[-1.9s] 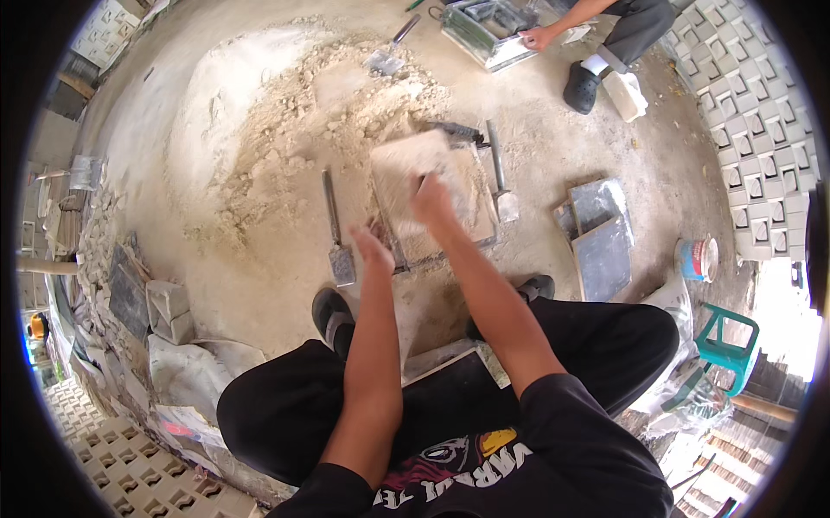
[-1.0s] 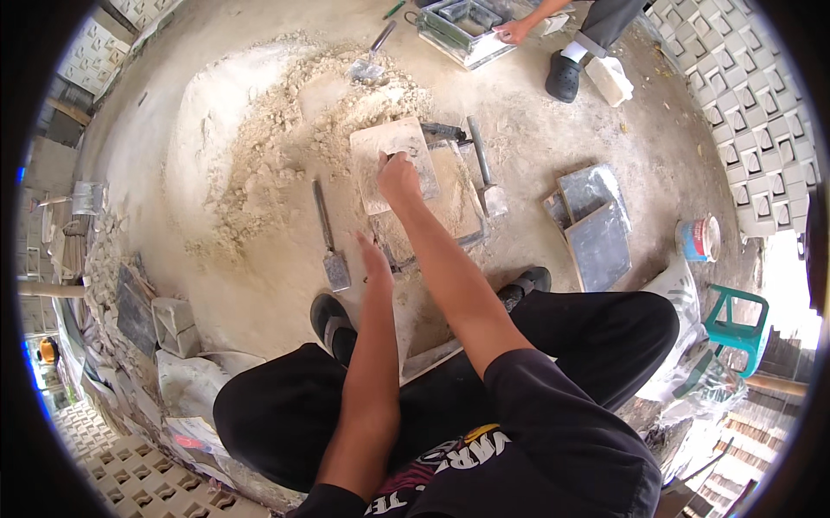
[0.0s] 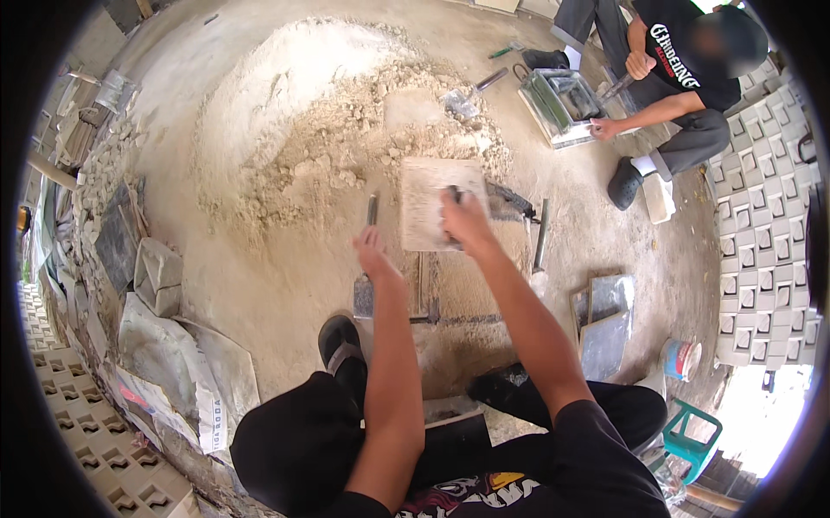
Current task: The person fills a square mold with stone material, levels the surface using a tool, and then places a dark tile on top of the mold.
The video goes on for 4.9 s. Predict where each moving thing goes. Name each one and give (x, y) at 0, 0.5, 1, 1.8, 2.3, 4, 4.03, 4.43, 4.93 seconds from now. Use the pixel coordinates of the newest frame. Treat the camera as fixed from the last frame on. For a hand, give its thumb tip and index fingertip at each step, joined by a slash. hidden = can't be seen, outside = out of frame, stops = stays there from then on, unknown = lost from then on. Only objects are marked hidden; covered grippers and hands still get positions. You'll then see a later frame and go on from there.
rectangular hand float with dark handle: (444, 203) (408, 189) (441, 173) (547, 302) (545, 265) (455, 282) (462, 284) (502, 247) (481, 280)
left hand: (351, 239)/(367, 226) (321, 249)/(331, 242) (346, 219)/(357, 211) (499, 285)/(484, 258) (463, 270)/(448, 247) (374, 261)/(398, 256) (379, 259)/(401, 254) (403, 257)/(412, 253) (393, 238)/(417, 236)
right hand: (442, 193)/(446, 208) (401, 174)/(410, 183) (447, 167)/(453, 179) (546, 302)/(556, 293) (560, 262)/(560, 269) (452, 291)/(459, 298) (460, 295)/(466, 301) (506, 244)/(500, 261) (481, 291)/(487, 300)

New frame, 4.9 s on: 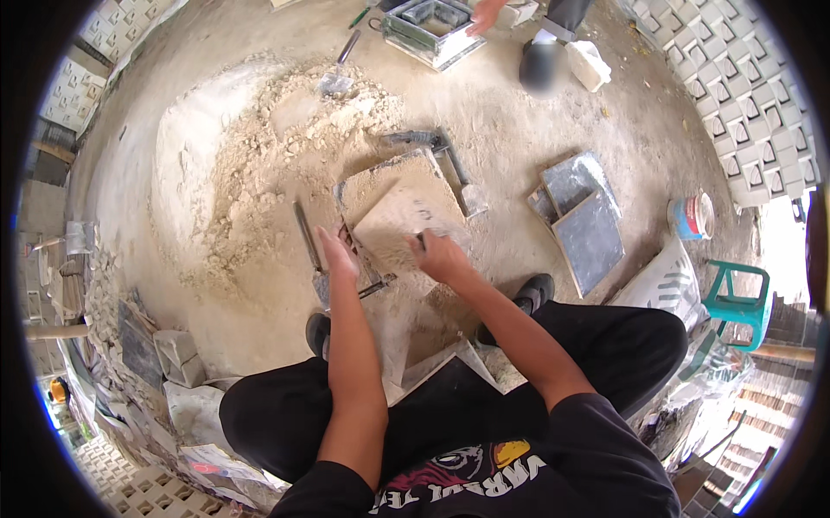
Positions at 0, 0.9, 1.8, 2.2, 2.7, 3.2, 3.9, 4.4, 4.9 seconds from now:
rectangular hand float with dark handle: (410, 225) (404, 228) (409, 240) (419, 202) (398, 215) (404, 174) (387, 184) (422, 226) (381, 222)
left hand: (320, 227)/(346, 215) (334, 244)/(353, 237) (322, 233)/(343, 224) (321, 244)/(348, 224) (328, 244)/(352, 228) (340, 239)/(354, 232) (324, 254)/(349, 234) (319, 262)/(337, 248) (317, 251)/(335, 242)
right hand: (412, 236)/(428, 241) (407, 242)/(423, 244) (414, 252)/(431, 253) (415, 198)/(426, 210) (393, 215)/(408, 222) (408, 166)/(422, 177) (378, 179)/(389, 195) (426, 236)/(438, 243) (375, 229)/(392, 232)

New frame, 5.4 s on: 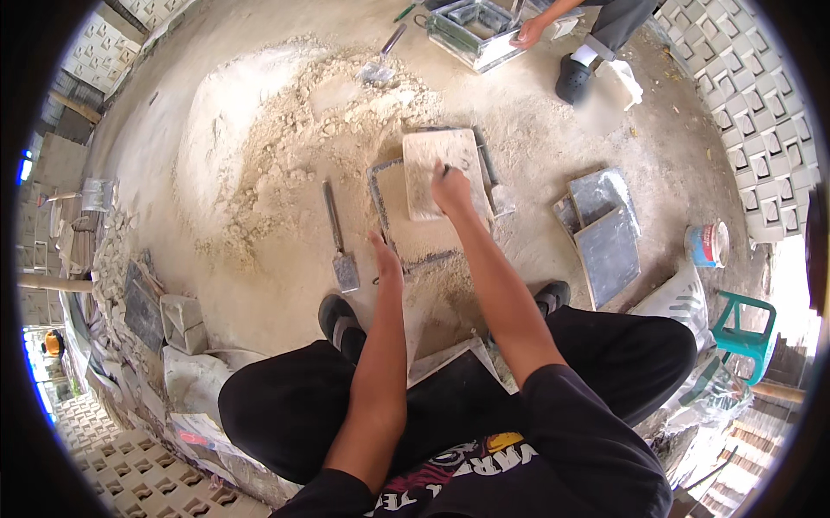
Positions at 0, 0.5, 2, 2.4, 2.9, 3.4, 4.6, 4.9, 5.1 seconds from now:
rectangular hand float with dark handle: (445, 174) (431, 224) (453, 222) (405, 182) (454, 177) (425, 239) (430, 235) (406, 272) (392, 293)
left hand: (369, 233)/(382, 227) (323, 237)/(337, 232) (342, 231)/(360, 225) (342, 240)/(363, 226) (353, 226)/(375, 214) (326, 249)/(344, 236) (300, 232)/(312, 227) (310, 239)/(323, 236) (293, 242)/(308, 237)
right hand: (437, 164)/(442, 182) (431, 232)/(446, 237) (452, 223)/(465, 231) (401, 178)/(413, 193) (451, 169)/(458, 185) (429, 247)/(446, 252) (434, 230)/(444, 249) (403, 271)/(416, 282) (389, 289)/(402, 294)

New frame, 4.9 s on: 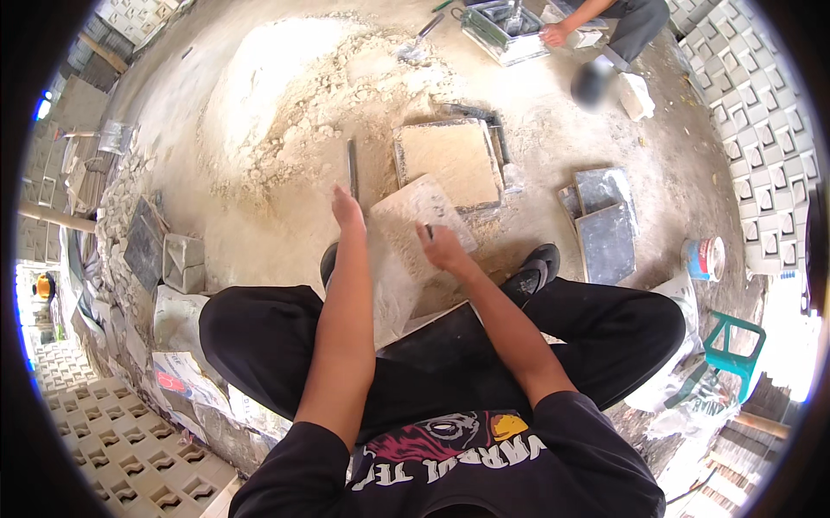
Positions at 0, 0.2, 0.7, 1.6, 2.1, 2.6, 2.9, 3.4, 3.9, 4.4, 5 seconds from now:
rectangular hand float with dark handle: (423, 227) (406, 242) (439, 192) (608, 153) (587, 124) (593, 129) (596, 141) (535, 165) (406, 112) (364, 128) (372, 138)
left hand: (337, 185)/(349, 188) (321, 184)/(334, 185) (310, 200)/(323, 199) (491, 171)/(478, 144) (435, 184)/(412, 161) (468, 231)/(451, 201) (439, 234)/(417, 207) (393, 161)/(385, 168) (378, 119)/(385, 119) (358, 143)/(356, 142) (430, 145)/(426, 140)
right hand: (421, 223)/(430, 239) (405, 236)/(415, 247) (437, 189)/(445, 214) (630, 137)/(633, 171) (616, 107)/(625, 145) (619, 109)/(628, 147) (617, 123)/(625, 158) (533, 159)/(544, 180) (412, 99)/(413, 120) (390, 104)/(392, 105) (513, 163)/(515, 163)

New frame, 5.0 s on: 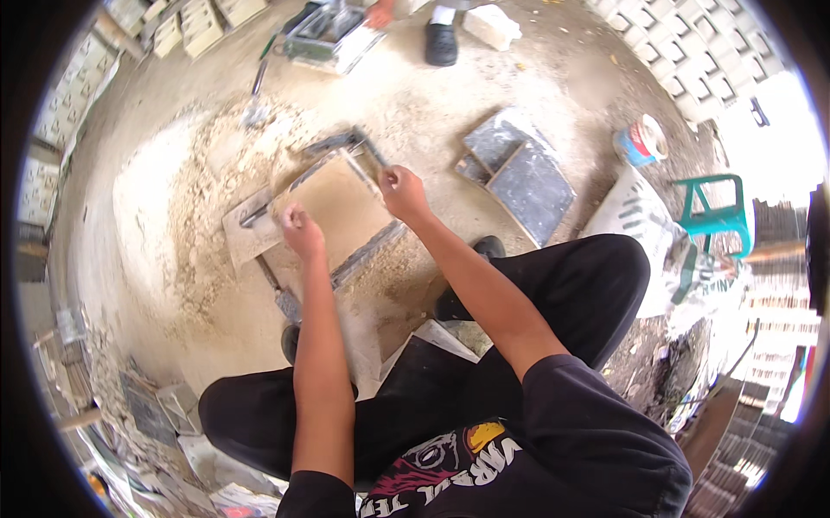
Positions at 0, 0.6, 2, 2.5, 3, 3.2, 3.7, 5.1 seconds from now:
dark square tile: (532, 192) (531, 192) (375, 280) (396, 296) (395, 297) (394, 295) (394, 292) (391, 283)
left hand: (298, 209)/(294, 205) (441, 239)/(438, 227) (329, 288)/(343, 289) (354, 316)/(370, 318) (358, 316)/(372, 321) (357, 314)/(371, 319) (358, 313)/(370, 316) (354, 304)/(368, 310)
right hand: (381, 179)/(383, 176) (537, 222)/(539, 248) (406, 235)/(419, 233) (426, 256)/(438, 253) (428, 254)/(440, 254) (427, 253)/(440, 251) (426, 250)/(437, 248) (422, 240)/(434, 238)

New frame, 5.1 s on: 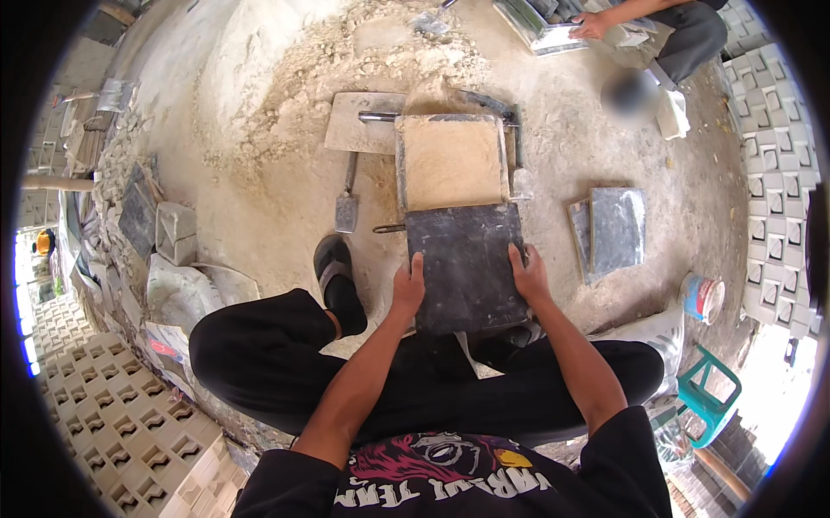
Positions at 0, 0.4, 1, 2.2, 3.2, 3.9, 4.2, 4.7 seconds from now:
dark square tile: (468, 267) (461, 246) (443, 169) (454, 235) (498, 120) (550, 229) (559, 232) (559, 232)
left hand: (418, 255)/(421, 266) (412, 234)/(414, 248) (393, 148)/(384, 164) (403, 221)/(404, 235) (395, 109)/(404, 111) (437, 199)/(415, 175) (430, 201)/(405, 180) (400, 169)/(399, 176)
right hand: (513, 247)/(519, 251) (507, 225)/(515, 228) (487, 147)/(499, 157) (502, 217)/(512, 219) (559, 122)/(565, 142) (559, 245)/(572, 250) (490, 214)/(515, 194) (456, 177)/(474, 147)

